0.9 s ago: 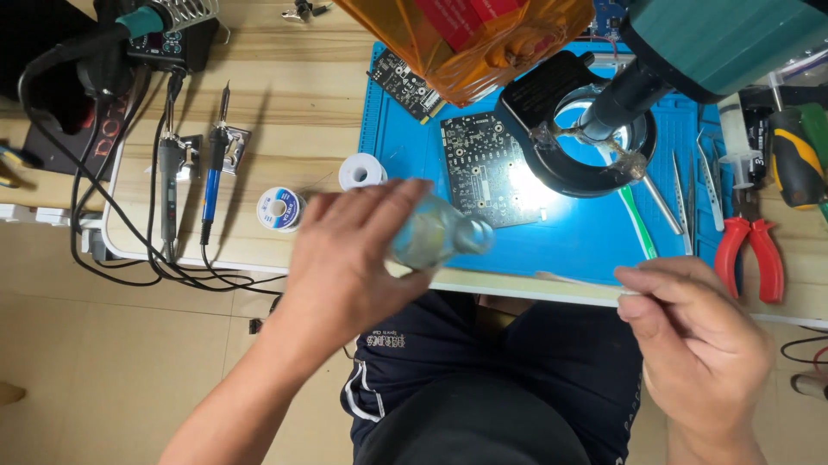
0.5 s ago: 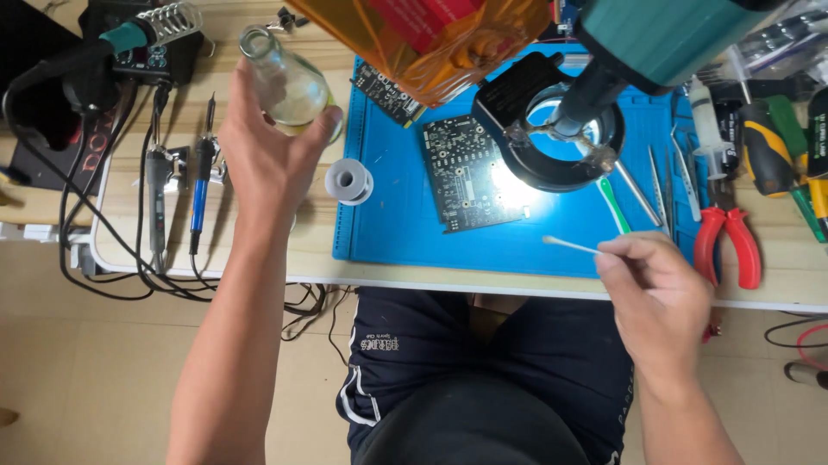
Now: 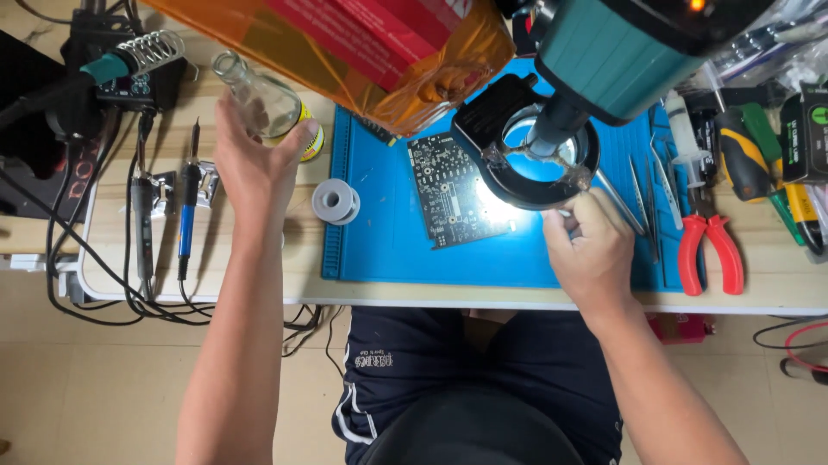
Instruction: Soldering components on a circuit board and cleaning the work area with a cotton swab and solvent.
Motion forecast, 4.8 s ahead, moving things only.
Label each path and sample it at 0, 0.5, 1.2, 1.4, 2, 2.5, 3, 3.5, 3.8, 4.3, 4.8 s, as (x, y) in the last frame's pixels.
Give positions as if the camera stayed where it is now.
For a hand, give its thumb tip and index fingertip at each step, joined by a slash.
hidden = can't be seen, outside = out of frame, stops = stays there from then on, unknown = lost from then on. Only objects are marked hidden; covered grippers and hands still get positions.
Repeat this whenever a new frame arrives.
left hand: (315, 125)/(255, 107) (449, 238)/(417, 181) (497, 243)/(457, 179) stops

